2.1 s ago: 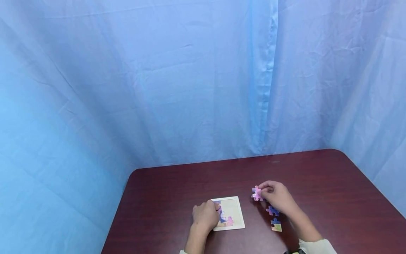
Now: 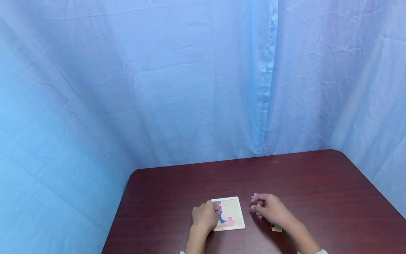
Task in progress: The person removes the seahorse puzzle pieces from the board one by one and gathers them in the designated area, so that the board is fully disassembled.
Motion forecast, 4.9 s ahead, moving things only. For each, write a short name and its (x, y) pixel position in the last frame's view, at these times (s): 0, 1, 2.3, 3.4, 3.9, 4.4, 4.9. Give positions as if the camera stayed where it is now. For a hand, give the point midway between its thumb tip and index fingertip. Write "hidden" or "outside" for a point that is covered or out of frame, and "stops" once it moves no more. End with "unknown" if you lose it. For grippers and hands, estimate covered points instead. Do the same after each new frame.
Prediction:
pink and peach edge puzzle piece: (229, 222) (229, 223) (232, 225) (256, 228) (258, 228) hidden hidden
right hand: (253, 205) (231, 221) (238, 226) (262, 226) (262, 222) (245, 228) (236, 227)

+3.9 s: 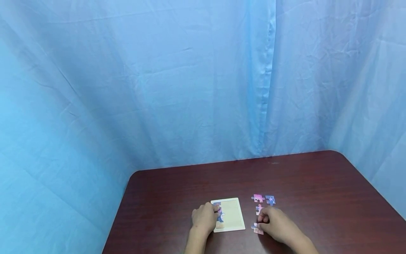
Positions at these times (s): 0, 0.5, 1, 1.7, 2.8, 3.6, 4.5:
blue and green corner puzzle piece: (218, 205) (218, 205) (218, 205) (218, 205) (216, 206) (218, 203) (240, 196)
right hand: (262, 223) (244, 229) (236, 228) (225, 207) (222, 204) (224, 207) (241, 194)

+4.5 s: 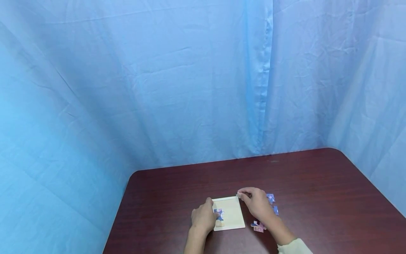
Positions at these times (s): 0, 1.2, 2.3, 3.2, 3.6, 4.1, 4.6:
blue and purple edge puzzle piece: (219, 212) (219, 212) (219, 212) (219, 215) (218, 214) (221, 212) (233, 206)
right hand: (241, 192) (250, 196) (228, 210) (224, 213) (224, 211) (227, 210) (237, 204)

